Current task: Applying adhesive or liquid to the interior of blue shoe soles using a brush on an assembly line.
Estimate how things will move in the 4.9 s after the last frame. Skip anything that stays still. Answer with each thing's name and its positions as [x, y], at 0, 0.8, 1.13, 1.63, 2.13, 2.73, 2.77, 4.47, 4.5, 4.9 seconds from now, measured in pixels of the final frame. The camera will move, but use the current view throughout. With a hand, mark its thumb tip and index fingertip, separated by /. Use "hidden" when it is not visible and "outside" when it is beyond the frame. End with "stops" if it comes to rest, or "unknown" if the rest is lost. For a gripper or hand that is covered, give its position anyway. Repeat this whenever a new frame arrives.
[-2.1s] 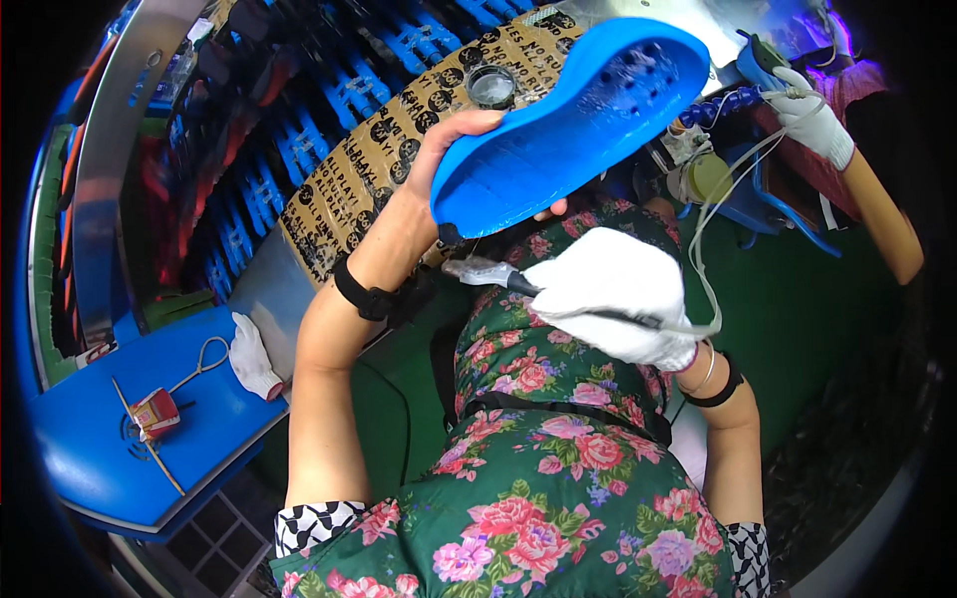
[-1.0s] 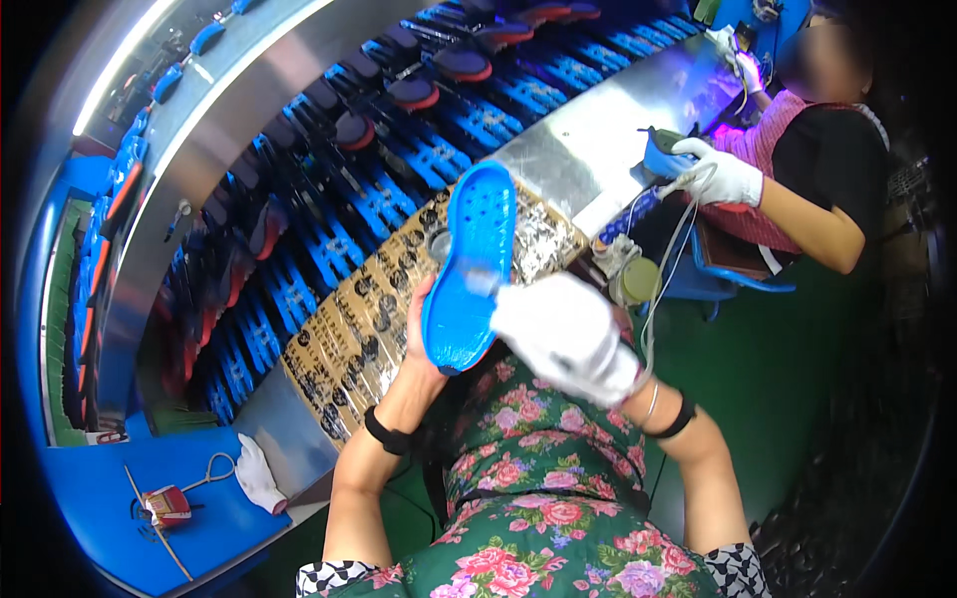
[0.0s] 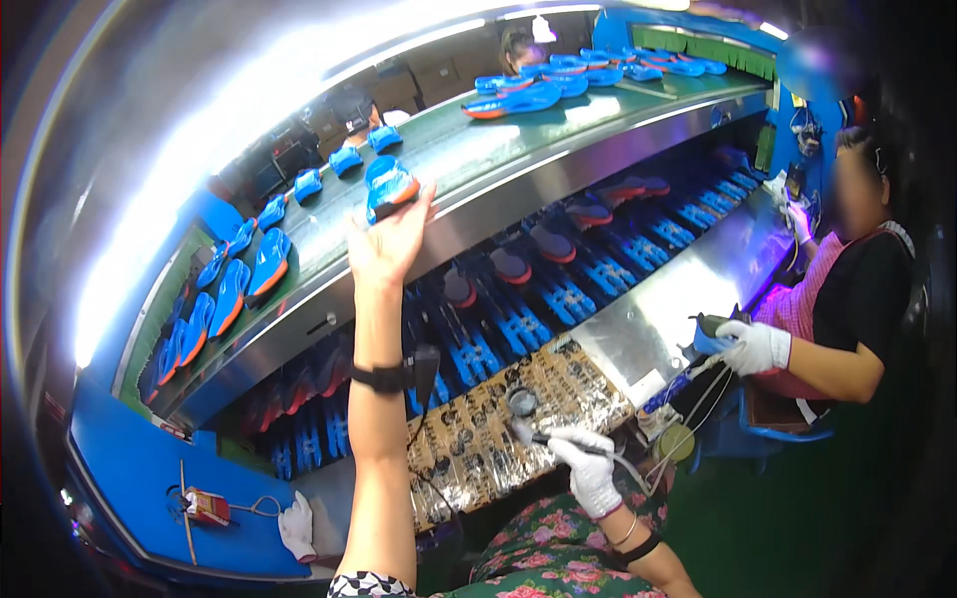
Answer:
blue shoe sole with orange trim: [511, 102] [511, 102] [511, 102] [531, 95] [530, 107] [506, 180] [510, 198] [516, 447] [518, 453] [515, 461]
black glue brush with feed tube: [553, 441] [543, 437] [553, 432] [543, 422] [555, 421] [557, 407] [560, 405] [513, 471] [514, 463] [529, 455]
left hand: [351, 208]/[415, 189] [409, 185]/[347, 154] [468, 147]/[440, 107] [548, 117]/[546, 89] [540, 120]/[523, 105] [461, 213]/[466, 192] [456, 247]/[460, 220] [462, 456]/[515, 430] stops
right hand: [555, 446]/[555, 434] [545, 440]/[544, 429] [552, 431]/[551, 422] [544, 426]/[541, 418] [552, 422]/[548, 417] [558, 408]/[557, 399] [560, 407]/[559, 397] [521, 476]/[515, 466] [526, 471]/[520, 460] [525, 471]/[524, 462]

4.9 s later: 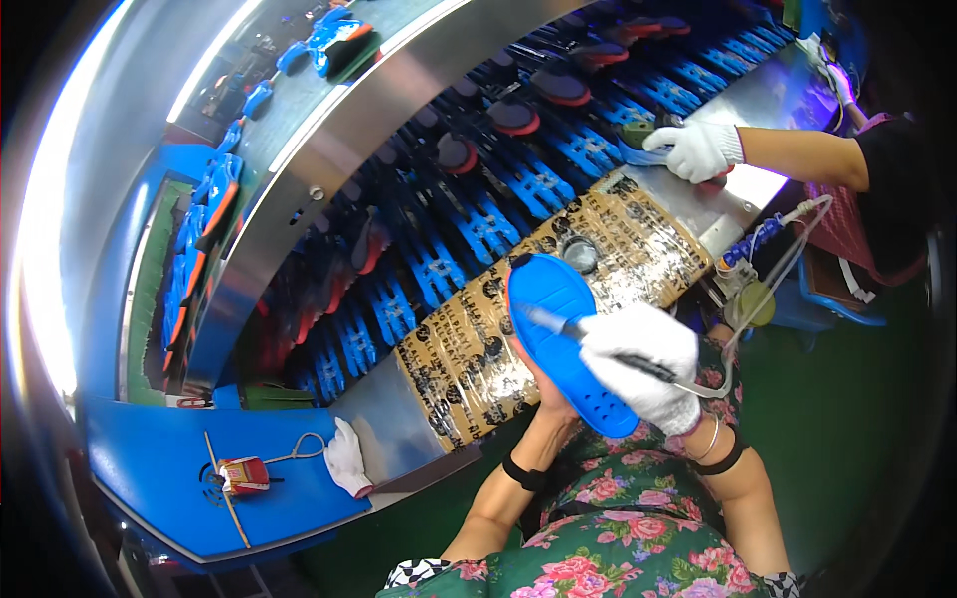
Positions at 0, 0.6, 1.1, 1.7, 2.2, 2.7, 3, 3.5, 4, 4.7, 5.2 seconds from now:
blue shoe sole with orange trim: [567, 344] [579, 325] [566, 307] [558, 298] [556, 302] [556, 288] [571, 290] [603, 292] [576, 308] [618, 327] [614, 331]
black glue brush with feed tube: [594, 341] [592, 356] [607, 356] [601, 378] [622, 368] [623, 376] [620, 385] [619, 398] [663, 332] [665, 308] [660, 326]
left hand: [502, 347]/[563, 306] [514, 324]/[571, 292] [487, 310]/[579, 283] [486, 304]/[573, 280] [478, 303]/[565, 287] [473, 281]/[558, 255] [486, 264]/[584, 260] [540, 245]/[616, 265] [505, 313]/[555, 291] [563, 330]/[630, 309] [570, 337]/[624, 313]
right hand: [590, 364]/[590, 353] [599, 378]/[591, 361] [611, 375]/[612, 366] [606, 390]/[604, 379] [625, 385]/[627, 373] [622, 399]/[620, 389] [624, 412]/[617, 398] [625, 410]/[617, 400] [668, 333]/[662, 317] [669, 331]/[674, 311] [658, 356]/[661, 339]

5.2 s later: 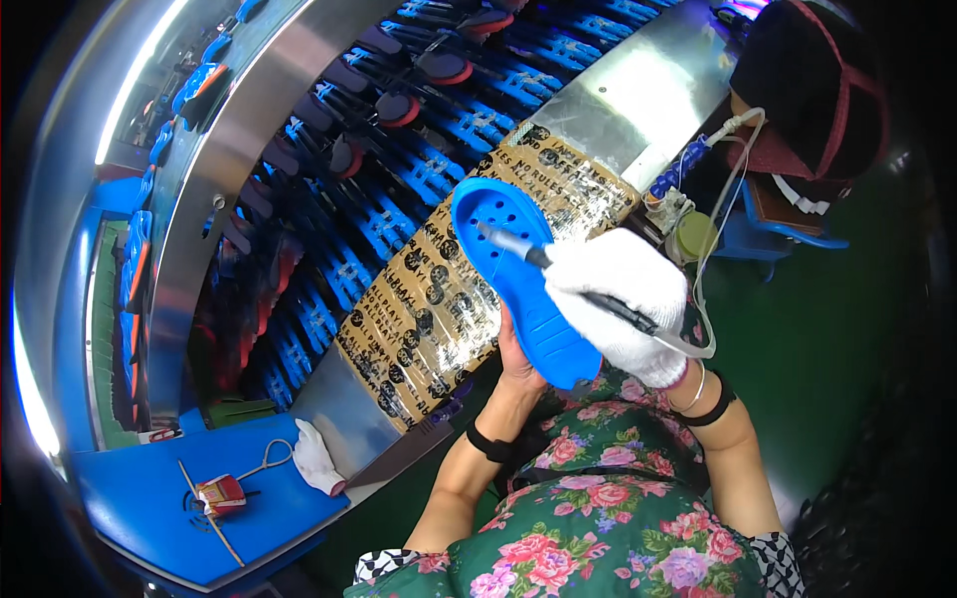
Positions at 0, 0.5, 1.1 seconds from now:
blue shoe sole with orange trim: [525, 284] [498, 240] [477, 226]
black glue brush with feed tube: [556, 269] [543, 295] [561, 291]
left hand: [486, 298]/[541, 264] [466, 270]/[538, 227] [437, 245]/[522, 200]
right hand: [563, 302]/[558, 283] [553, 323]/[546, 306] [568, 324]/[563, 307]

